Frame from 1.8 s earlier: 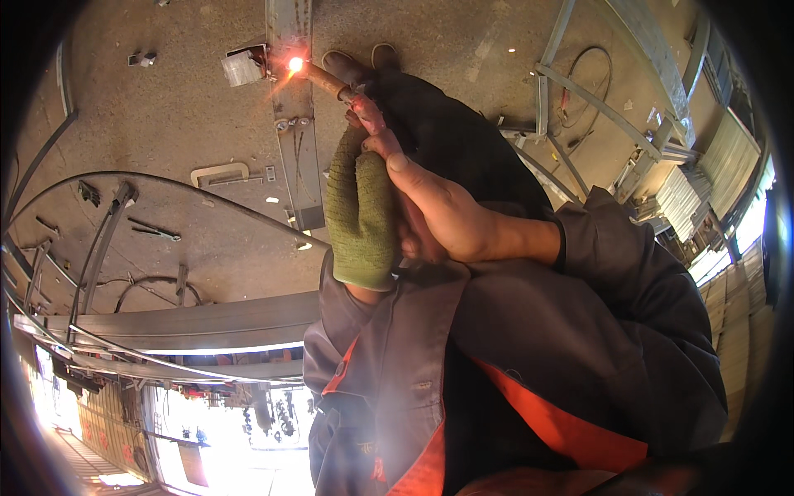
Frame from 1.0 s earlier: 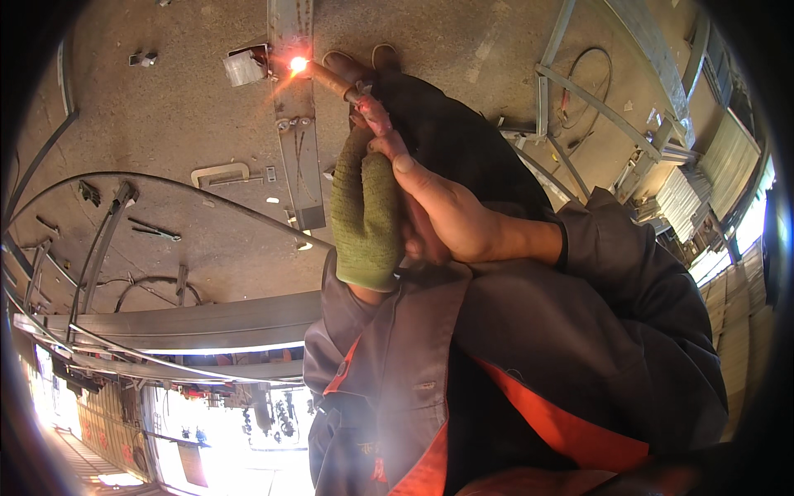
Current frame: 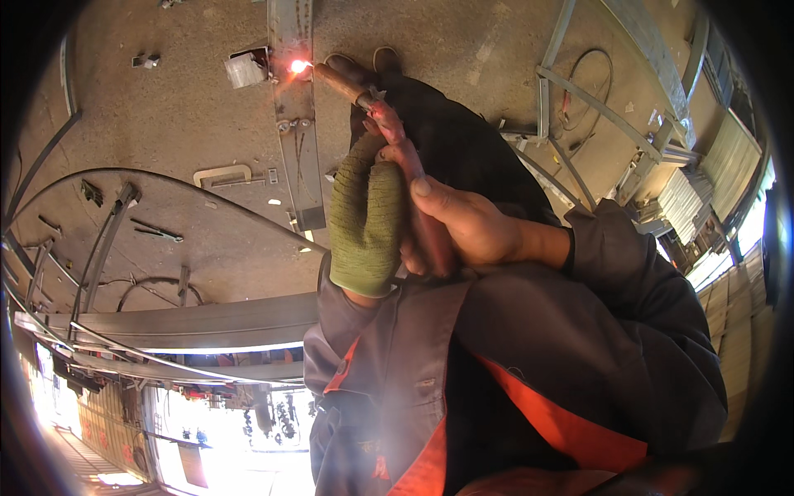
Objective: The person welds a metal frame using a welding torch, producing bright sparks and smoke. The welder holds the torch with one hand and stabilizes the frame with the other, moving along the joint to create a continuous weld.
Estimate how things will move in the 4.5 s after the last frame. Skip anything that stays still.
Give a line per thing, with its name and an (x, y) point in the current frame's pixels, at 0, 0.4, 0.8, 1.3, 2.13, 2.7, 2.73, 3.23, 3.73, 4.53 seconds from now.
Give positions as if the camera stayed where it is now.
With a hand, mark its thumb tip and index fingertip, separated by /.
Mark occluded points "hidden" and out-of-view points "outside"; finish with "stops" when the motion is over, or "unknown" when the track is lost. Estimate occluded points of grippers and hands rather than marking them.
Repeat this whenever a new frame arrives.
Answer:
red-handled welding torch: (393, 131) (382, 126) (378, 125) (378, 124) (381, 125) (385, 122) (386, 122) (387, 124) stops
right hand: (413, 174)/(372, 169) (400, 165)/(370, 166) (396, 171)/(365, 152) (400, 165)/(367, 154) (400, 170)/(370, 151) (404, 162)/(372, 163) (405, 162)/(373, 162) (407, 165)/(374, 154) (408, 166)/(374, 160) (414, 160)/(377, 157)

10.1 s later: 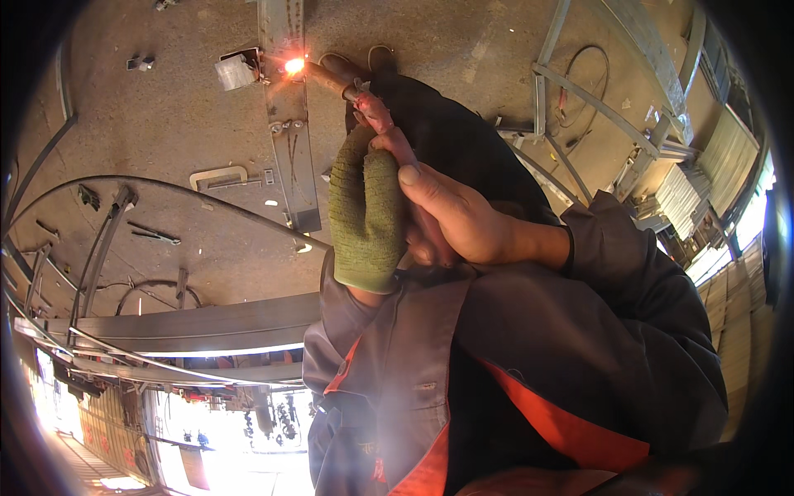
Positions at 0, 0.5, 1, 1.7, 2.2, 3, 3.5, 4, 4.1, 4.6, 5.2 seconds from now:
right hand: (404, 167)/(370, 161) (401, 169)/(366, 157) (400, 168)/(363, 163) (399, 164)/(365, 161) (399, 160)/(364, 161) (399, 163)/(360, 167) (395, 161)/(360, 178) (408, 169)/(372, 170) (409, 169)/(373, 177) (397, 176)/(369, 173) (392, 178)/(362, 158)

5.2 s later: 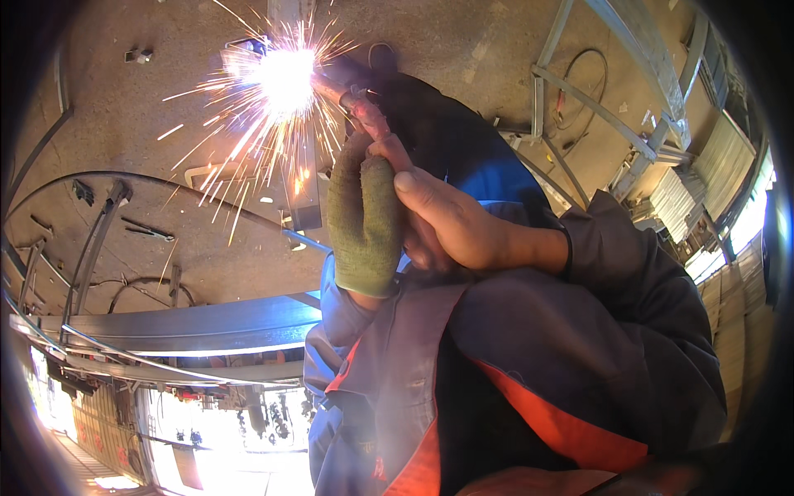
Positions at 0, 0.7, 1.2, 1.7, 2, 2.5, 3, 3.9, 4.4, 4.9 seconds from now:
red-handled welding torch: (380, 131) (389, 132) (390, 132) (389, 133) (389, 133) (394, 135) (397, 135) stops
left hand: (388, 178)/(374, 144) (397, 181)/(387, 143) (394, 180)/(380, 141) (399, 181)/(392, 146) (398, 183)/(389, 147) (406, 188)/(396, 149) (405, 187)/(393, 148) (414, 176)/(395, 140) (411, 185)/(400, 147) (409, 181)/(398, 147)
right hand: (402, 176)/(368, 155) (406, 175)/(374, 155) (410, 174)/(376, 158) (411, 171)/(375, 191) (409, 173)/(379, 204) (414, 175)/(378, 195) (419, 177)/(379, 170) (424, 180)/(386, 168) (424, 178)/(382, 172) (424, 176)/(384, 161)

